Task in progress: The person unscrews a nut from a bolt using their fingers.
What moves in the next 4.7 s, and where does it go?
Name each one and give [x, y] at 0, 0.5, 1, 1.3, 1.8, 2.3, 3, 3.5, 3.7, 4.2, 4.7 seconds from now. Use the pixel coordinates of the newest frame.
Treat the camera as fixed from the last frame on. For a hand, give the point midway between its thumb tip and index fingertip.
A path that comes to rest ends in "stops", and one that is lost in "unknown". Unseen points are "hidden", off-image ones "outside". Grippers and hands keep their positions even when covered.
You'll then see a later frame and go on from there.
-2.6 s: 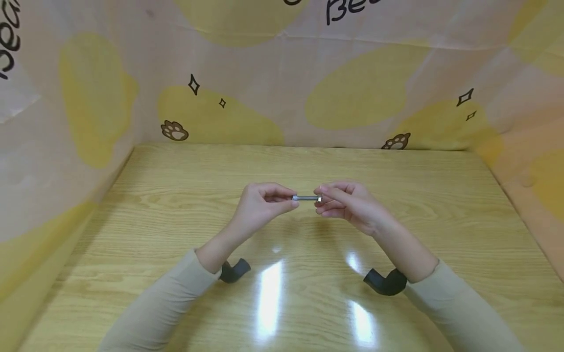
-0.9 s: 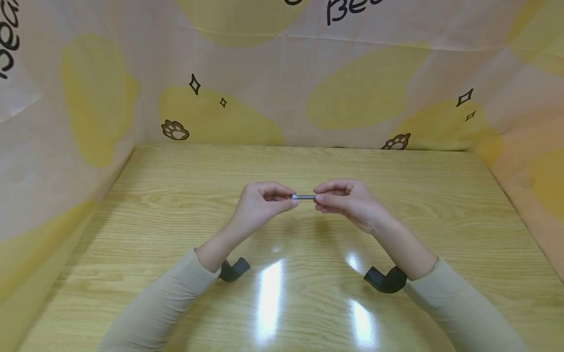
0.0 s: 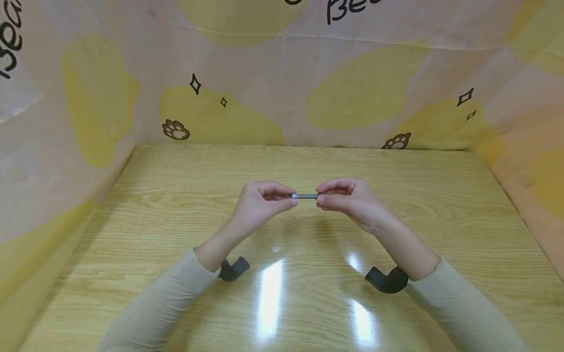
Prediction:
small metal hex nut: [319, 197] [319, 197] [320, 198] [320, 196] [321, 197] [322, 198] [326, 197] [329, 197] [333, 197] [334, 198] [331, 203]
right hand: [315, 197] [315, 194] [316, 197] [316, 197] [318, 196] [323, 198] [326, 198] [327, 197] [329, 197] [330, 200] [326, 205]

